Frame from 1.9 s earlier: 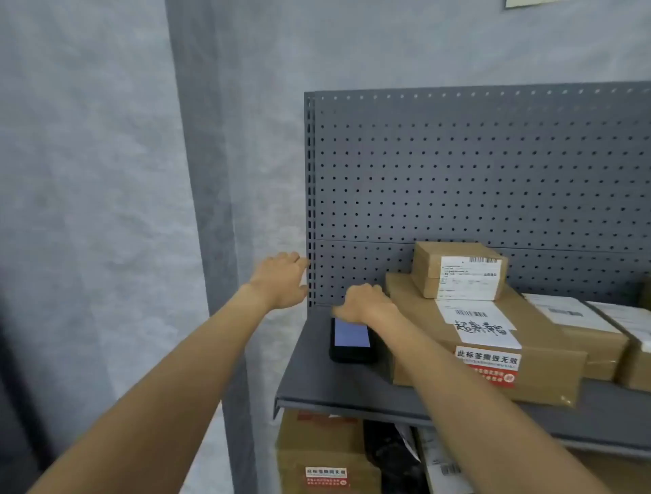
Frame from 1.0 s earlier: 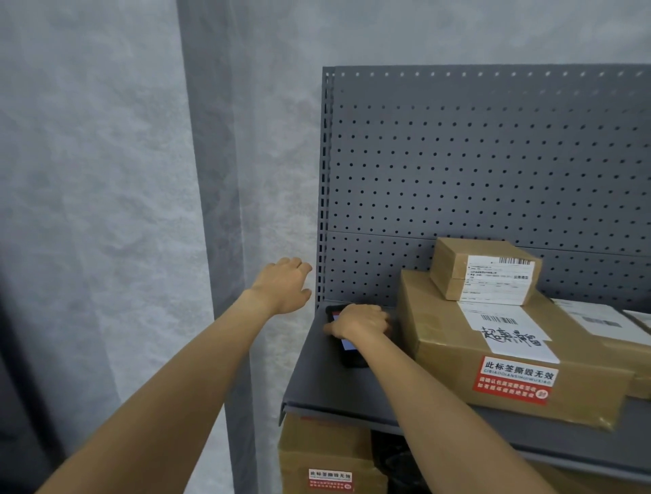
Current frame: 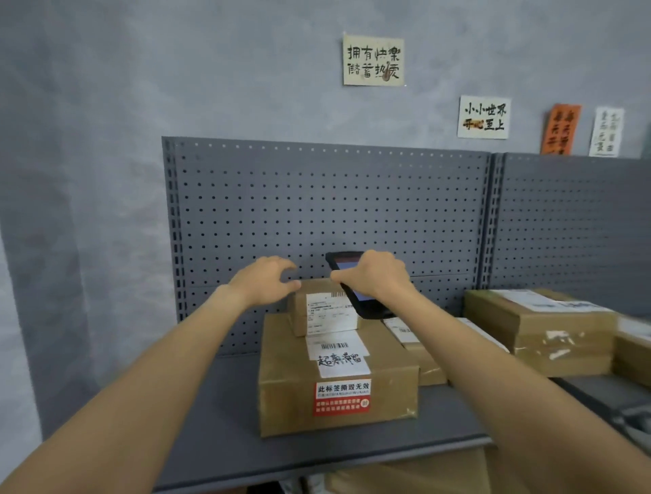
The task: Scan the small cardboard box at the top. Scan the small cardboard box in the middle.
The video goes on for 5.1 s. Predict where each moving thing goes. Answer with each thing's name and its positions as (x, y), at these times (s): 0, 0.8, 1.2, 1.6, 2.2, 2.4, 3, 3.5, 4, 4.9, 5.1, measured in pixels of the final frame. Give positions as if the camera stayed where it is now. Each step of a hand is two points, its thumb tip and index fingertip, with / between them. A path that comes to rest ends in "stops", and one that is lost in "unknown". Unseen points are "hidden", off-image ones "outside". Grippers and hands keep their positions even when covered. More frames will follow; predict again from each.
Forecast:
black handheld scanner phone: (359, 284) (386, 347) (386, 360) (376, 356) (382, 351) (396, 346) (465, 346) (473, 354) (475, 379) (477, 387) (477, 387)
small cardboard box with handwritten label: (323, 308) (329, 297) stops
small cardboard box with white barcode label: (417, 352) (417, 352) (417, 352) (417, 352) (417, 352) (417, 352) (417, 352) (419, 348) (425, 328) stops
left hand: (300, 280)/(295, 262) (317, 280)/(319, 276) (313, 265)/(317, 276) (310, 267)/(315, 278) (308, 264)/(313, 274) (307, 257)/(305, 268) (402, 307)/(404, 305) (406, 315)/(396, 313) (414, 302)/(407, 288) (417, 306)/(410, 294) (416, 305)/(410, 293)
right hand: (333, 274)/(364, 281) (352, 337)/(391, 338) (351, 347)/(386, 343) (344, 343)/(380, 327) (351, 341)/(386, 328) (367, 337)/(398, 331) (435, 330)/(466, 328) (441, 343)/(482, 346) (442, 370)/(475, 368) (441, 374)/(473, 372) (442, 374)/(475, 375)

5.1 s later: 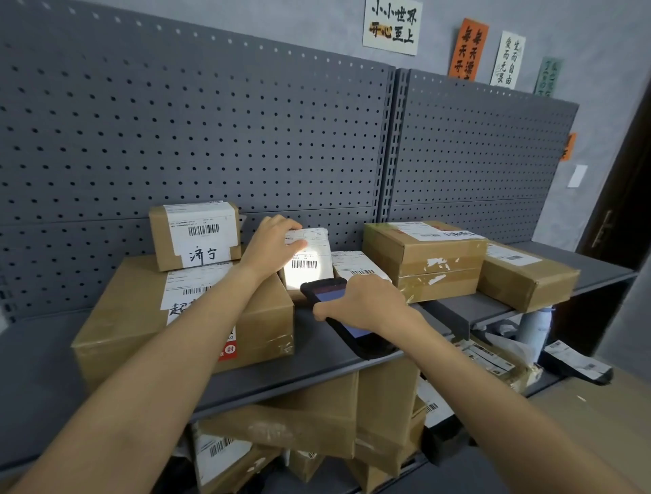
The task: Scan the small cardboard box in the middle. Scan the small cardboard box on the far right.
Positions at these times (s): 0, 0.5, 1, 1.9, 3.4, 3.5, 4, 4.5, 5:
black handheld scanner phone: (348, 318) (351, 317) (359, 313) (406, 289) (408, 317) stops
small cardboard box with white barcode label: (306, 263) (306, 263) (303, 265) (310, 290) stops
left hand: (303, 239)/(300, 226) (298, 234)/(299, 225) (291, 234)/(292, 228) (344, 252)/(332, 259) (347, 238)/(340, 233) stops
right hand: (313, 309)/(348, 306) (314, 307)/(351, 305) (324, 303)/(365, 302) (377, 280)/(411, 280) (380, 310)/(412, 309) (379, 310)/(411, 309) (383, 308)/(416, 308) (379, 311)/(417, 307) (378, 312)/(413, 309)

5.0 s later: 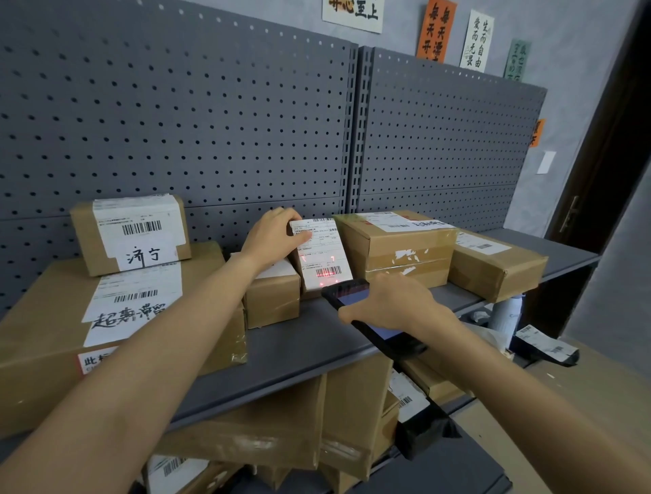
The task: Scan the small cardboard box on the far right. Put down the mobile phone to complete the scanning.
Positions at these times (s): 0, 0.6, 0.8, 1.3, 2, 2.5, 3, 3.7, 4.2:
black handheld scanner phone: (371, 318) (372, 319) (376, 319) (380, 322) (375, 316) (352, 260) (191, 207) outside outside
small cardboard box with white barcode label: (319, 256) (318, 257) (320, 257) (321, 257) (317, 266) (304, 275) stops
left hand: (308, 231)/(302, 224) (308, 231)/(301, 224) (309, 231)/(302, 224) (308, 231)/(301, 223) (298, 236)/(294, 237) (291, 226)/(283, 213) (101, 180)/(90, 157) outside outside
right hand: (338, 312)/(375, 308) (341, 314)/(378, 308) (345, 314)/(381, 309) (348, 319)/(388, 310) (344, 309)/(386, 304) (317, 249)/(353, 252) (151, 190)/(200, 201) outside outside

